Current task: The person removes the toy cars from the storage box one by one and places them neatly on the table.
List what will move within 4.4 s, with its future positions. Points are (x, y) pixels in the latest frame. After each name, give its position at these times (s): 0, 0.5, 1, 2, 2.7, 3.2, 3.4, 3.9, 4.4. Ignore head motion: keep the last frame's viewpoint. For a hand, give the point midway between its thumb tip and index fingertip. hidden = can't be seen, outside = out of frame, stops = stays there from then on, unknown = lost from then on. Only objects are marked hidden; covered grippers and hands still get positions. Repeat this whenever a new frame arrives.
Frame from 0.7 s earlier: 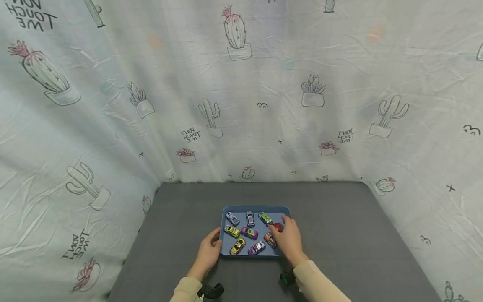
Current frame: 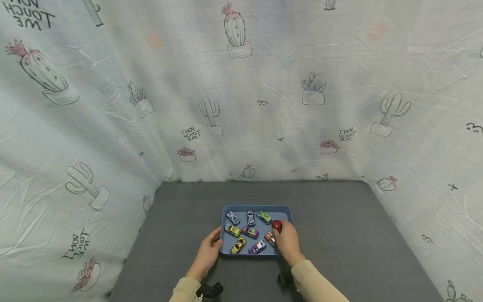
red toy car: (277, 226) (276, 225) (289, 218) (309, 215) stops
right hand: (275, 228) (274, 228) (286, 219) (308, 217) (308, 216) (312, 215) (314, 215) (291, 215) (272, 226)

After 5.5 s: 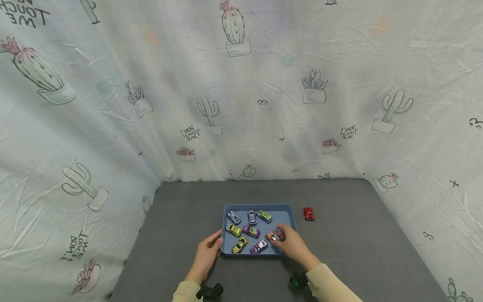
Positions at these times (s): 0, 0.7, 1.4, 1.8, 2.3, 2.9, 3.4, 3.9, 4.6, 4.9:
orange and white toy car: (273, 237) (274, 237) (288, 223) (310, 219) (321, 213) stops
right hand: (271, 238) (272, 243) (286, 228) (309, 222) (320, 216) stops

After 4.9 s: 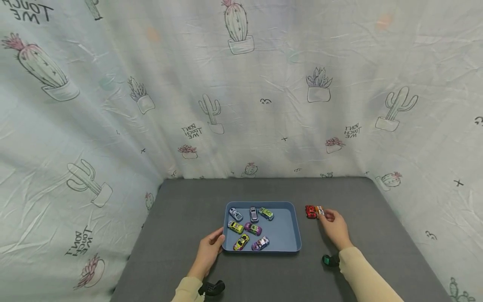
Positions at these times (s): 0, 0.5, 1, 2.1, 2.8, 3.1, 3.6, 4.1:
purple and white toy car: (260, 244) (260, 244) (260, 244) (260, 244) (260, 245) (259, 244) (267, 238) (288, 221)
right hand: (323, 214) (310, 208) (279, 221) (260, 242) (260, 245) (260, 245) (268, 241) (289, 226)

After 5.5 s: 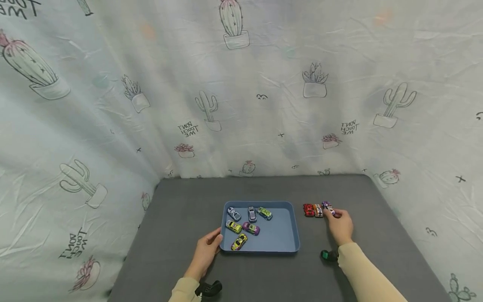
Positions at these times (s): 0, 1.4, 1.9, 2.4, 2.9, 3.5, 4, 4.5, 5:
right hand: (331, 212) (330, 212) (330, 213) (335, 208) (312, 206) (274, 214) (254, 226) (252, 231) (250, 232)

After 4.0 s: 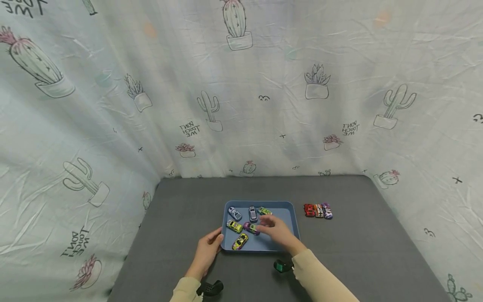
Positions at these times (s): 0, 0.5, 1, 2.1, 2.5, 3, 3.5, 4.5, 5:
purple toy car with green roof: (252, 228) (252, 228) (252, 227) (254, 227) (268, 223) (296, 216) (318, 213) (340, 210) (336, 211)
right hand: (255, 226) (253, 230) (251, 232) (254, 232) (268, 227) (296, 220) (319, 215) (343, 214) (340, 213)

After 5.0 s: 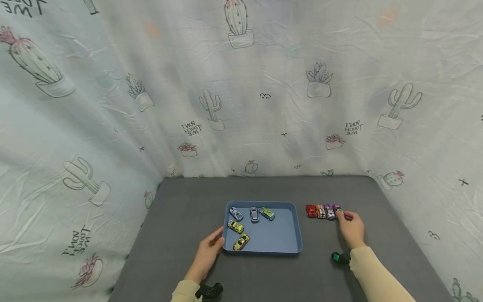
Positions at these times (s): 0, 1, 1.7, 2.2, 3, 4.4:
right hand: (343, 214) (343, 215) (339, 214) (321, 204) (277, 207) (268, 219)

